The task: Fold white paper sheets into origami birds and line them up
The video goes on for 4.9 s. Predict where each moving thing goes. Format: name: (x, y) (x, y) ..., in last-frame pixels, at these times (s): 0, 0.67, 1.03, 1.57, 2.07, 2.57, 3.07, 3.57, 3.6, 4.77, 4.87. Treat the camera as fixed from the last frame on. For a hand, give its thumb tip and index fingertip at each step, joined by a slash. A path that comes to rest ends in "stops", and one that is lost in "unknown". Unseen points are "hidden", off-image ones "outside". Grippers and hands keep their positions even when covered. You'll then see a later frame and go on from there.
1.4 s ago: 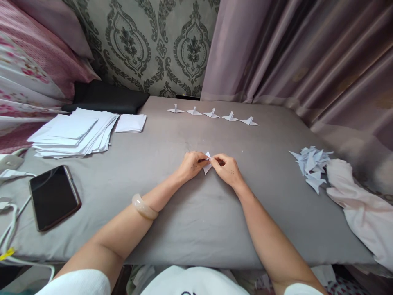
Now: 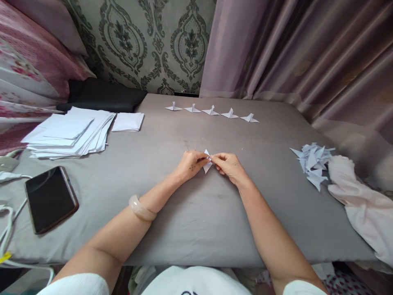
white origami bird: (208, 161) (208, 162) (207, 162) (207, 162) (208, 162) (208, 162) (208, 162) (208, 161) (208, 161) (199, 152) (200, 151)
left hand: (209, 159)/(210, 162) (210, 160)/(210, 162) (209, 160)/(211, 162) (209, 161)/(211, 163) (209, 160)/(211, 163) (209, 160)/(211, 162) (209, 159)/(211, 163) (209, 159)/(208, 162) (209, 159)/(208, 162) (188, 150)/(193, 146) (189, 151)/(192, 148)
right hand: (209, 157)/(211, 161) (210, 157)/(212, 162) (209, 157)/(211, 162) (210, 159)/(211, 163) (211, 160)/(212, 163) (212, 161)/(214, 165) (214, 161)/(210, 160) (214, 159)/(210, 161) (215, 159)/(210, 161) (218, 157)/(214, 149) (218, 157)/(214, 148)

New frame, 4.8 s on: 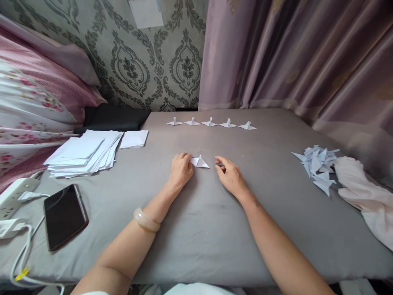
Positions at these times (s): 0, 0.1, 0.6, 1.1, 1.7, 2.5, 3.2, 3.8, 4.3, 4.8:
white origami bird: (200, 162) (200, 162) (203, 162) (203, 165) (204, 170) stops
left hand: (189, 161)/(194, 157) (190, 162)/(193, 158) (198, 168)/(200, 171) (202, 167)/(203, 160) (204, 167)/(205, 167) stops
right hand: (218, 166)/(214, 158) (218, 166)/(214, 158) (215, 167)/(212, 162) (208, 166)/(206, 168) (210, 168)/(207, 167) (207, 165)/(206, 169) (206, 166)/(210, 170) (208, 168)/(211, 171) (212, 167)/(211, 168) (211, 168)/(209, 169)

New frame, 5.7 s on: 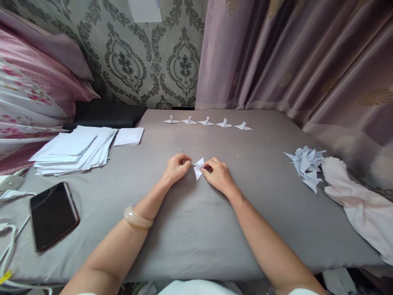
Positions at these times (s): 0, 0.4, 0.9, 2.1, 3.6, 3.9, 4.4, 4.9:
white origami bird: (199, 167) (199, 168) (200, 167) (256, 133) stops
left hand: (189, 164)/(192, 162) (194, 165)/(195, 166) (196, 162)/(198, 165) (191, 160)/(193, 159) (190, 160)/(188, 155) (188, 161)/(186, 158) (109, 134)/(114, 134) (114, 136)/(116, 132)
right hand: (202, 169)/(203, 169) (203, 169)/(203, 170) (203, 169)/(203, 171) (260, 135)/(259, 137) (242, 151)/(241, 149) (213, 166)/(212, 162) (212, 165)/(209, 162) (210, 165)/(208, 161)

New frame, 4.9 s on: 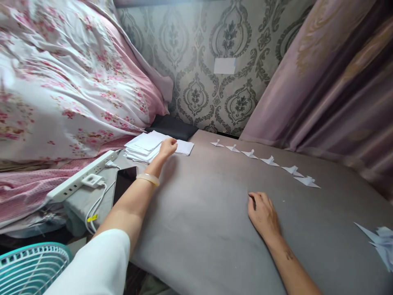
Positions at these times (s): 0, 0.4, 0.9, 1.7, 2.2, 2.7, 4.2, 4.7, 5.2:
small white paper sheet: (183, 147) (186, 146) (186, 146) (190, 134) (245, 184) (252, 202) (244, 195) (243, 195) (243, 201)
left hand: (176, 145)/(177, 142) (190, 150)/(181, 143) (189, 151)/(181, 144) (184, 136)/(185, 135) (241, 186)/(241, 185) (250, 198)/(244, 193) (240, 195)/(236, 191) (233, 196)/(235, 177) (228, 202)/(238, 199)
right hand: (251, 200)/(248, 195) (252, 199)/(249, 194) (252, 199)/(248, 195) (253, 200)/(249, 195) (261, 196)/(252, 196) (252, 205)/(250, 205) (256, 201)/(252, 195) (256, 207)/(250, 196) (250, 207)/(246, 204)

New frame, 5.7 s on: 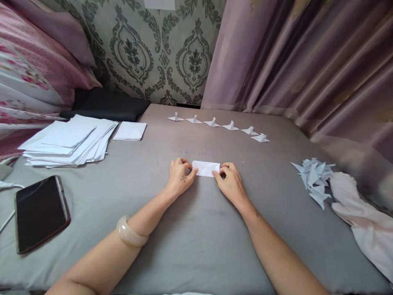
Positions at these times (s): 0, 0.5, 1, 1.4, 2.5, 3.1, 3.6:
small white paper sheet: (206, 169) (205, 169) (208, 170) (205, 160) (205, 172) stops
left hand: (196, 170)/(193, 173) (189, 169)/(191, 164) (208, 177)/(205, 172) (199, 159)/(199, 167) (200, 176)/(199, 178) (198, 174)/(196, 176) (199, 177)/(201, 176)
right hand: (214, 171)/(217, 177) (218, 173)/(218, 170) (220, 175)/(212, 169) (226, 171)/(225, 159) (209, 177)/(207, 178) (208, 175)/(213, 179) (214, 175)/(203, 169)

